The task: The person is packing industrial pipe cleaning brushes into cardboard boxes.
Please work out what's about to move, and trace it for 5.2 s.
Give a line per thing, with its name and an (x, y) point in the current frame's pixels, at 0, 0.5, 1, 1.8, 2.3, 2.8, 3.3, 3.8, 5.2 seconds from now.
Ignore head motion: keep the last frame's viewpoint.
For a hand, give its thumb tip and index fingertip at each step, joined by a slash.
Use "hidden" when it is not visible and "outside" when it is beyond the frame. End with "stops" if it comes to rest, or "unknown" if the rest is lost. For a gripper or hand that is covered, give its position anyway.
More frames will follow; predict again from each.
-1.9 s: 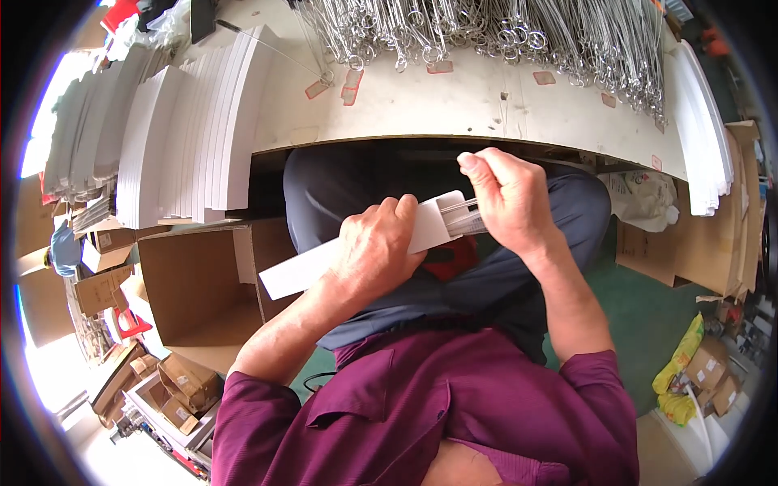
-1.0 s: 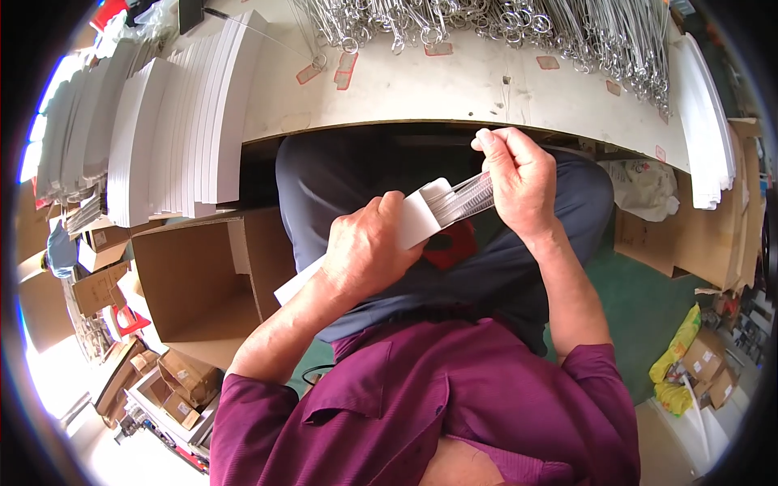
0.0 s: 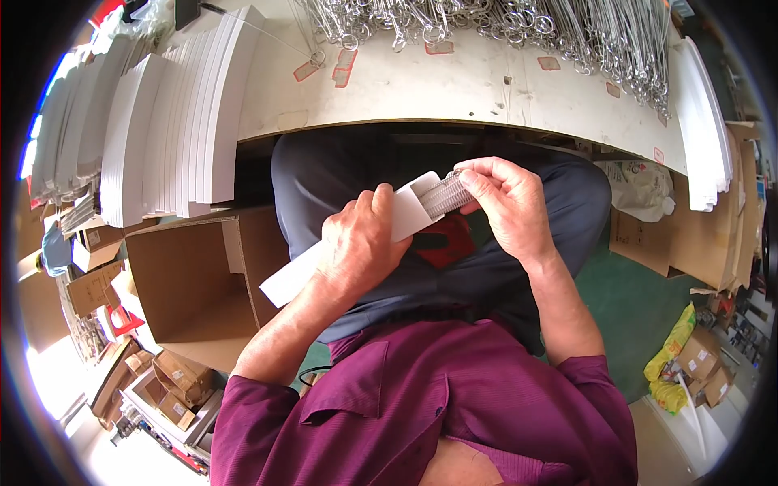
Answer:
long white cardboard box: (350, 243) (352, 245) (360, 244) (368, 242) (382, 236) (381, 234) (380, 237) (383, 235) (378, 225)
bundle of wire brushes: (447, 194) (424, 193) hidden hidden hidden hidden hidden hidden hidden
left hand: (403, 230)/(385, 194) (406, 232)/(390, 198) (422, 234)/(395, 183) (425, 240)/(422, 183) (422, 232)/(418, 188) (423, 226)/(409, 178) (423, 231)/(403, 182) (423, 230)/(404, 189) (406, 239)/(380, 189)
right hand: (465, 172)/(455, 169) (429, 194)/(431, 185) (442, 212)/(431, 194) (437, 201)/(434, 188) (450, 210)/(437, 198) (431, 212)/(427, 190) (417, 203)/(422, 202) (428, 192)/(427, 202) (436, 188)/(432, 160)

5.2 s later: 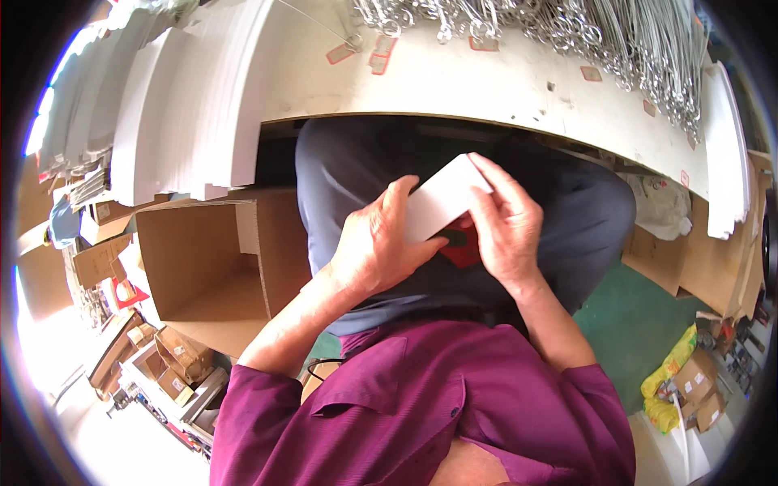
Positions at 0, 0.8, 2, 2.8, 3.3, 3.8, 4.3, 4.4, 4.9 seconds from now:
long white cardboard box: (411, 222) (233, 185) (264, 69) stops
long white cardboard box: hidden hidden hidden (724, 151) (715, 151) (733, 162) (524, 82) (485, 104) (457, 105)
single black-tipped wire brush: (304, 16) (304, 16) outside hidden hidden hidden hidden hidden hidden
left hand: (435, 238)/(413, 184) (259, 183)/(244, 160) (387, 45)/(352, 49) (341, 29)/(330, 22) (351, 35)/(341, 30) (357, 31)/(343, 25) (529, 172)/(572, 108) (533, 167)/(572, 95) (496, 140)/(526, 79)
right hand: (473, 190)/(471, 160) (521, 124)/(513, 107) (536, 102)/(537, 98) (709, 205)/(729, 201) (706, 212)/(722, 207) (719, 213)/(735, 214) (610, 194)/(637, 146) (585, 197)/(607, 146) (594, 164)/(629, 128)

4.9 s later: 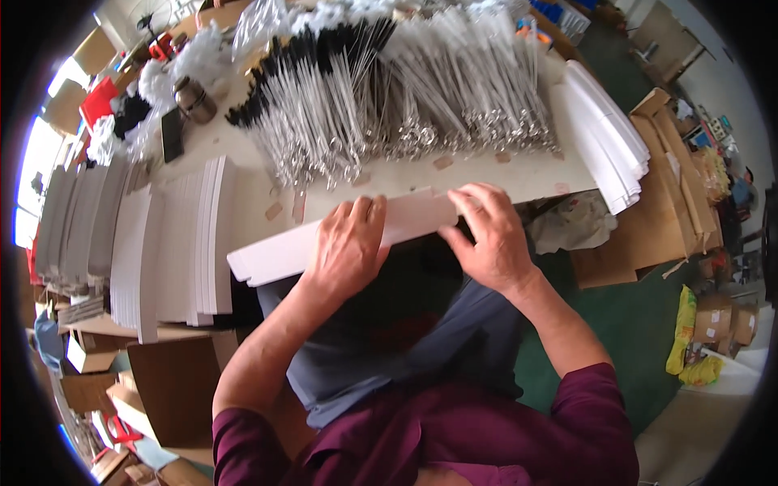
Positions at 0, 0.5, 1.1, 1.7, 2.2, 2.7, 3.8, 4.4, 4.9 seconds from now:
long white cardboard box: (345, 233) (337, 245) (343, 239) (347, 249) (364, 236) (355, 208) (365, 223) (352, 279) (349, 305)
left hand: (380, 247)/(380, 197) (377, 246)/(378, 210) (379, 248)/(383, 213) (392, 255)/(393, 222) (378, 255)/(373, 213) (360, 225)/(348, 190) (352, 256)/(330, 214) (371, 289)/(349, 264) (376, 313)/(351, 286)
right hand: (449, 230)/(457, 191) (421, 234)/(431, 216) (425, 222)/(421, 229) (407, 252)/(403, 213) (413, 241)/(406, 203) (409, 211)/(396, 182) (433, 225)/(434, 186) (423, 251)/(428, 222) (397, 282)/(400, 259)

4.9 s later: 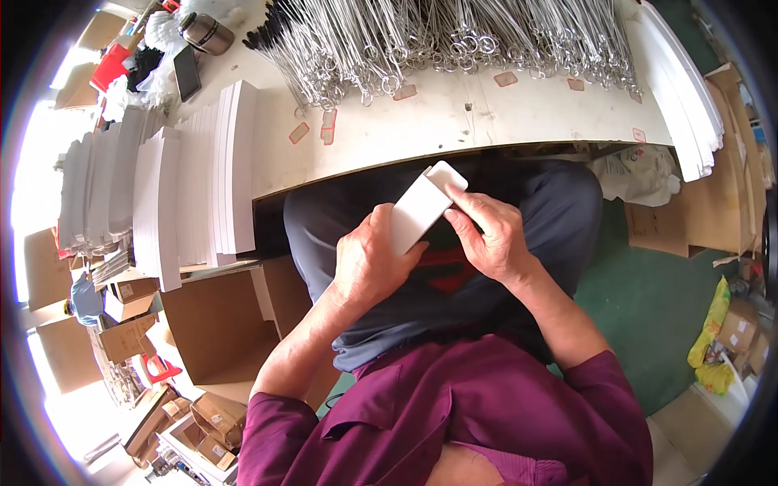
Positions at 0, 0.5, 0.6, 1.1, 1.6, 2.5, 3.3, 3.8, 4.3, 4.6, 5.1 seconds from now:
long white cardboard box: (389, 237) (392, 257) (391, 259) (391, 276) (394, 278) (395, 271) (398, 256) (370, 156) (356, 138) (353, 135) (345, 131)
left hand: (420, 247)/(393, 213) (437, 250)/(418, 199) (436, 252)/(420, 201) (434, 251)/(421, 216) (434, 251)/(411, 212) (430, 252)/(413, 215) (435, 252)/(416, 207) (375, 179)/(362, 132) (310, 114)/(298, 110) (310, 114)/(301, 120) (271, 88)/(279, 92)
right hand: (448, 214)/(453, 187) (433, 235)/(433, 237) (434, 236)/(435, 237) (432, 234)/(433, 213) (424, 227)/(425, 222) (426, 230)/(425, 222) (437, 220)/(437, 192) (468, 133)/(482, 98) (441, 137)/(454, 99) (440, 136)/(453, 98) (433, 136)/(449, 97)

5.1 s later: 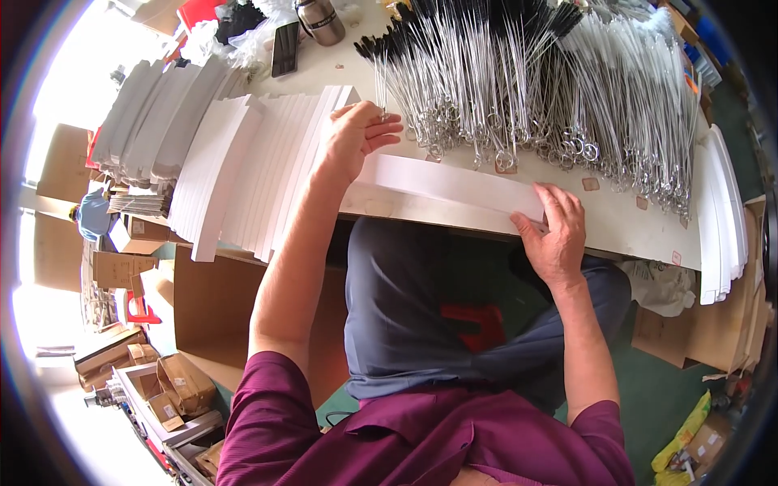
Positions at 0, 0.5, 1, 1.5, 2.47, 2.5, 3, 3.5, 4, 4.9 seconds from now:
bunch of black-bristled wire brushes: (381, 83) (381, 86) (417, 126) (581, 221) (589, 232) (590, 228) (603, 215) (647, 206) (642, 211) (639, 197)
left hand: (380, 108)/(385, 115) (389, 101)/(399, 103) (420, 180)/(440, 190) (512, 286)/(521, 283) (501, 259)/(505, 277) (504, 259)/(504, 279) (528, 284)/(527, 301) (562, 242)/(554, 241) (605, 201)/(593, 184) (599, 199)/(599, 194)
right hand: (514, 215)/(539, 184) (515, 211)/(539, 183) (532, 214)/(554, 187) (590, 211)/(560, 207) (599, 217)/(577, 206) (598, 218)/(575, 206) (606, 218)/(581, 207) (644, 210)/(625, 205) (639, 216)/(619, 212) (630, 199)/(612, 203)

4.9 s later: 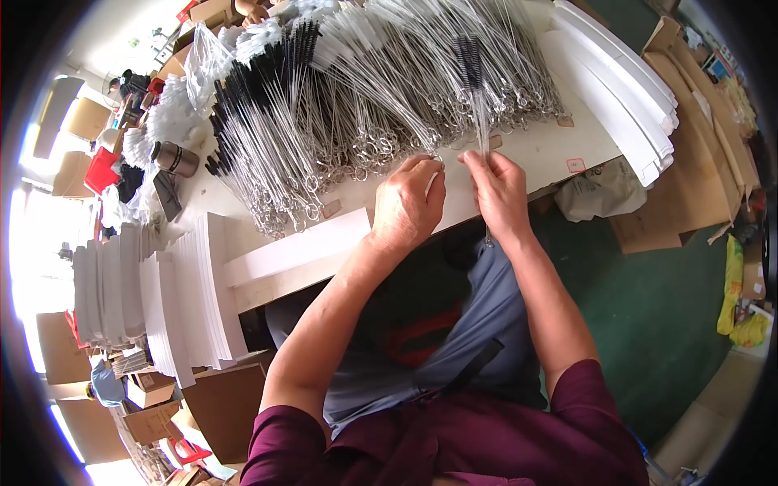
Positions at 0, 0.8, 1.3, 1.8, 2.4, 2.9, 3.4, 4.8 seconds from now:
bunch of black-bristled wire brushes: (483, 140) (458, 97) (429, 117) (461, 136) (467, 115) (430, 113) (500, 90) (411, 268)
bunch of white-bristled wire brushes: (399, 103) (393, 101) (392, 105) (388, 106) (390, 90) (366, 94) (366, 134) (395, 304)
left hand: (438, 173)/(436, 167) (441, 167)/(439, 163) (452, 183)/(450, 175) (424, 173)/(414, 166) (425, 112)/(442, 126) (376, 108)/(399, 117) (351, 197)/(375, 208) (318, 268)/(332, 284)
right hand: (470, 150)/(459, 165) (443, 124)/(442, 131) (436, 145)/(437, 153) (452, 156)/(461, 160) (456, 152)/(458, 160) (421, 104)/(410, 127) (490, 89)/(469, 103) (423, 289)/(427, 311)

